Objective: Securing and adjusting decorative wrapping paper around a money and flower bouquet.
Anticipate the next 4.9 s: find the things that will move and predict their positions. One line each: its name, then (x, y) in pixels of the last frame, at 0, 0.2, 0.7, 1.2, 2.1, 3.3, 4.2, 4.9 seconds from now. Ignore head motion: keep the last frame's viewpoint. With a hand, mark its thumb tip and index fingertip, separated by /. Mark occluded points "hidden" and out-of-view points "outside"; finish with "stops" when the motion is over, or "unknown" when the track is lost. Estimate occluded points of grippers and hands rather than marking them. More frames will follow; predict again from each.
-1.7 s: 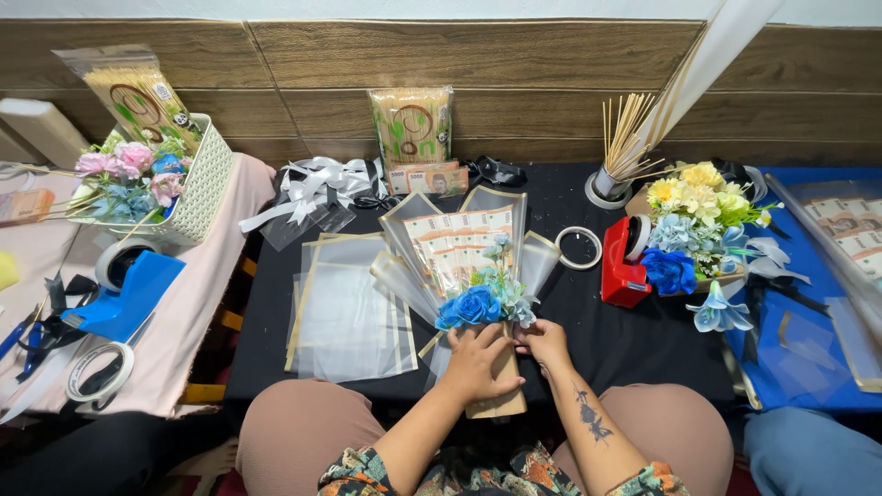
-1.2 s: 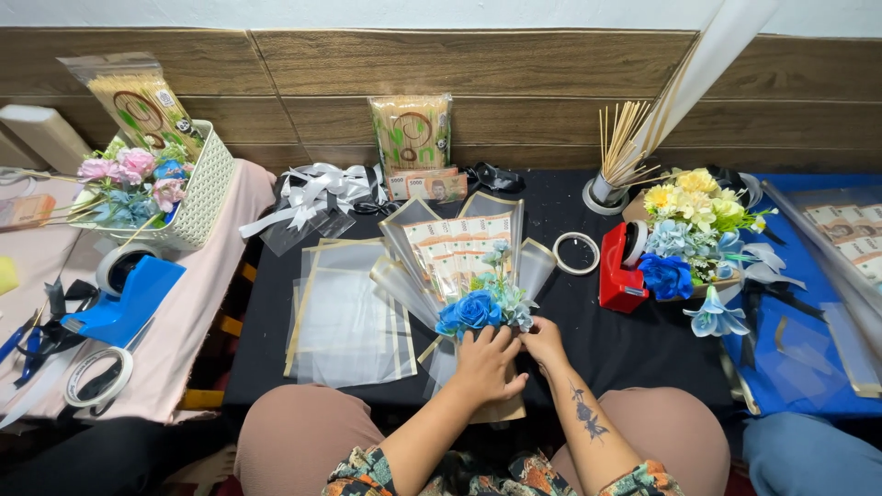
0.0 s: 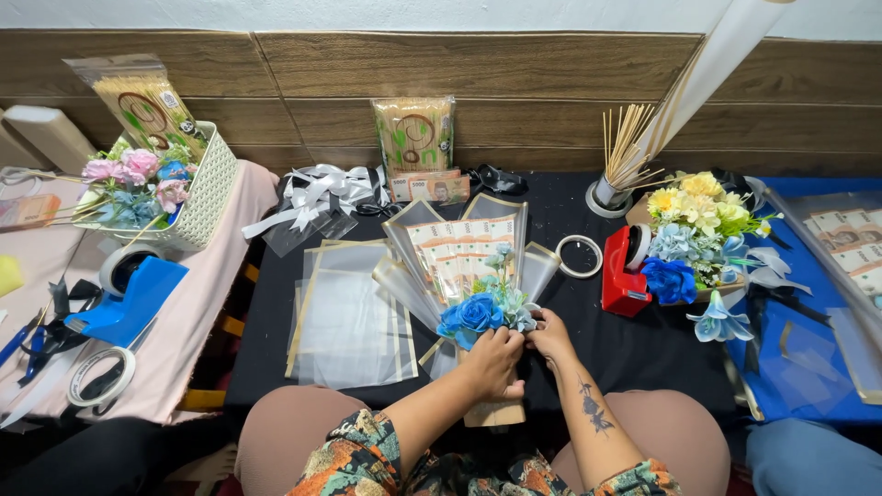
left hand: (522, 386)/(515, 348) (521, 385)/(514, 348) (522, 386)/(510, 351) (523, 384)/(510, 350) (507, 378)/(508, 348) (509, 377)/(510, 348) (485, 363)/(464, 364) (479, 359)/(460, 345)
right hand: (522, 334)/(526, 313) (520, 331)/(524, 312) (514, 325)/(520, 307) (516, 329)/(525, 314) (512, 336)/(518, 329) (520, 340)/(522, 349) (504, 333)/(523, 353) (509, 332)/(516, 345)

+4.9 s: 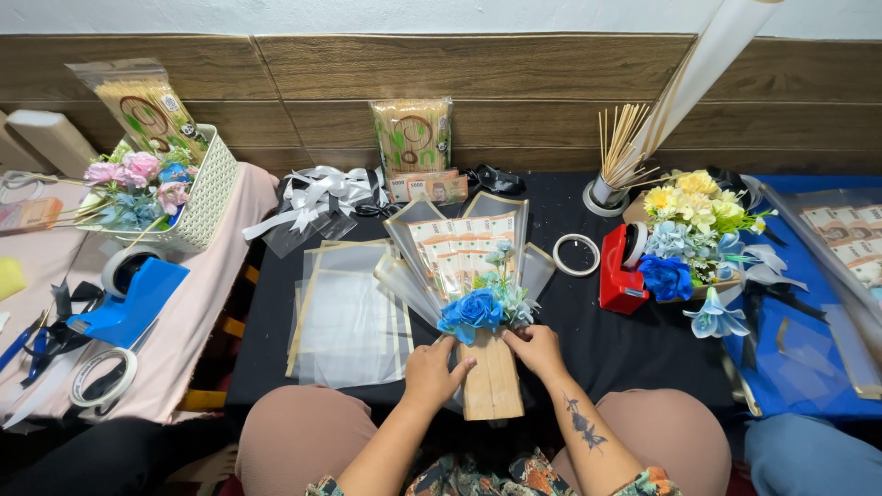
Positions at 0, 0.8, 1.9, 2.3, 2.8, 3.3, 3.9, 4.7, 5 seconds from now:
left hand: (474, 360)/(457, 345) (475, 364)/(454, 350) (472, 365)/(464, 344) (489, 355)/(499, 353) (480, 344)/(504, 334) (473, 365)/(508, 333) stops

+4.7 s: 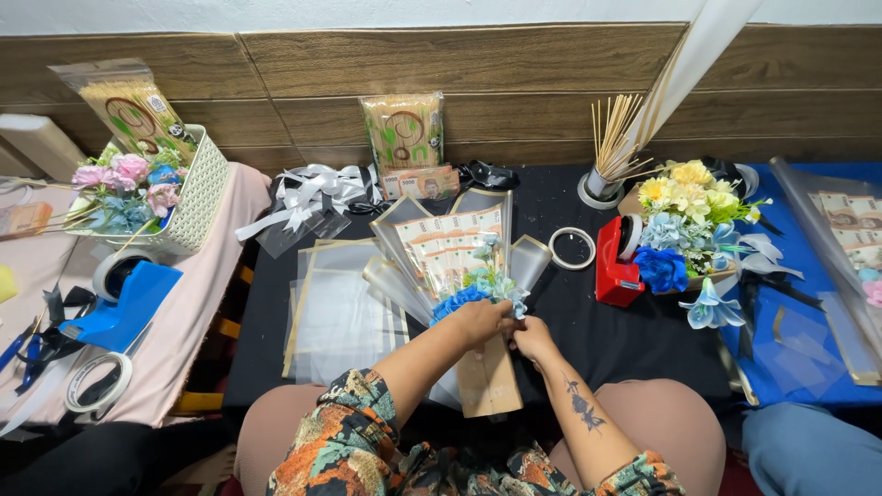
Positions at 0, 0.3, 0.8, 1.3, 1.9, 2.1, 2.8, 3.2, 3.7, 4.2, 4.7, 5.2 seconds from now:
left hand: (473, 356)/(506, 326) (476, 358)/(508, 322) (524, 326)/(513, 310) (514, 320)/(508, 311) (513, 320)/(507, 311) (505, 326)/(504, 314) (489, 346)/(501, 316) (469, 355)/(498, 322) (500, 336)/(500, 317) (483, 336)/(496, 322) (490, 331)/(500, 325) (496, 330)/(499, 325)
right hand: (515, 333)/(506, 328) (513, 335)/(507, 327) (503, 333)/(506, 324) (508, 335)/(509, 328) (515, 338)/(514, 331) (600, 284)/(600, 276) (626, 258)/(632, 268) (625, 294)/(635, 302) (618, 296)/(624, 304) (549, 310)/(546, 315) (508, 331)/(509, 332) (506, 330)/(511, 332)

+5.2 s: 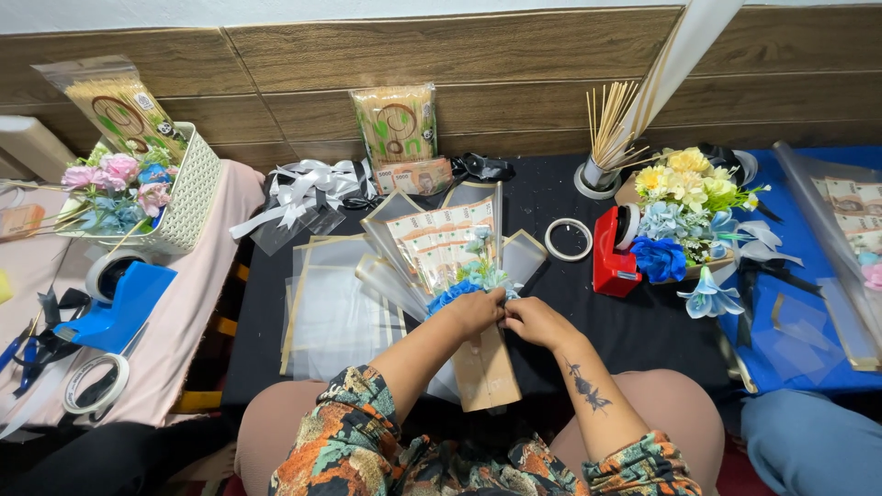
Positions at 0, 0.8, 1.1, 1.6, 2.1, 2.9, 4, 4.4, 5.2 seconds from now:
left hand: (493, 323)/(495, 318) (470, 343)/(495, 317) (469, 345)/(497, 317) (467, 341)/(497, 315) (472, 341)/(497, 317) (472, 348)/(503, 322) (469, 349)/(497, 320) (471, 349)/(501, 322) (479, 331)/(484, 323)
right hand: (503, 323)/(508, 325) (499, 327)/(510, 323) (503, 326)/(509, 324) (508, 322)/(508, 317) (504, 320)/(507, 315) (505, 320)/(510, 315) (511, 320)/(518, 308) (509, 328)/(507, 324) (492, 338)/(502, 323)

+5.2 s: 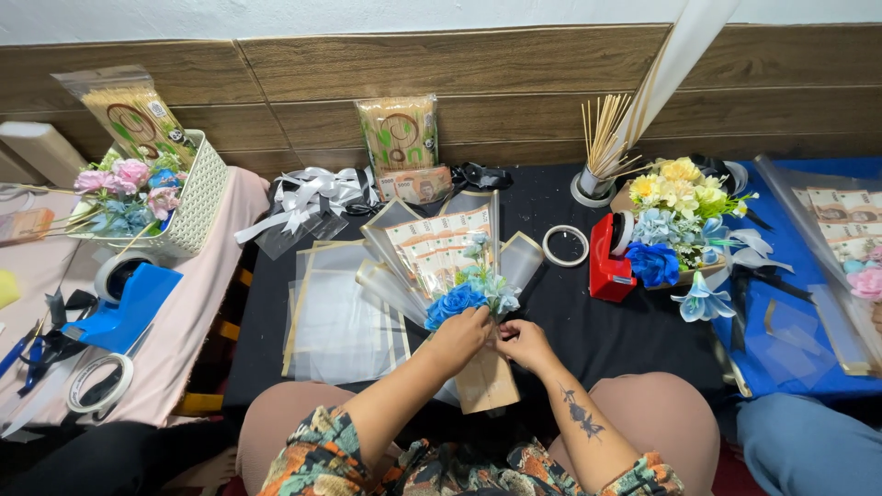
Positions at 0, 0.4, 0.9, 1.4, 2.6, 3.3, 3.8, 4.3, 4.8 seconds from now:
money and blue flower bouquet in translucent wrapping: (458, 278) (460, 278) (460, 277) (462, 280) (465, 278) (468, 277) (468, 279) (466, 282) (466, 260)
left hand: (478, 337)/(482, 329) (478, 367)/(444, 337) (469, 366)/(443, 340) (469, 368)/(452, 342) (462, 353)/(458, 323) (444, 344)/(437, 325) (450, 340)/(440, 332) (467, 351)/(438, 335) (471, 350)/(457, 313)
right hand: (490, 343)/(500, 329) (489, 344)/(503, 330) (477, 342)/(493, 333) (480, 352)/(490, 332) (462, 371)/(468, 329) (465, 363)/(469, 329) (480, 354)/(514, 335) (482, 357)/(504, 341) (486, 355)/(512, 306)

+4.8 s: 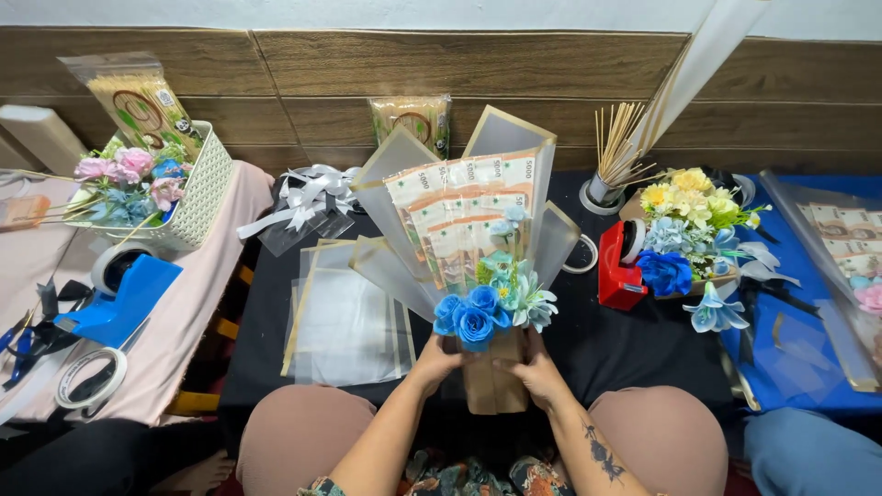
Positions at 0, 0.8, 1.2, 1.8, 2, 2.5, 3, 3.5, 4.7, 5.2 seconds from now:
money and blue flower bouquet in translucent wrapping: (475, 262) (484, 255) (483, 255) (484, 256) (484, 257) (478, 255) (482, 256) (496, 261) (474, 251) (476, 276)
right hand: (495, 359)/(520, 311) (491, 357)/(516, 314) (480, 364)/(508, 326) (526, 324)/(558, 272) (558, 313)/(558, 273) (539, 330)/(535, 315) (533, 319)/(542, 301) (570, 300)/(555, 285) (498, 359)/(516, 327) (494, 357)/(504, 349)

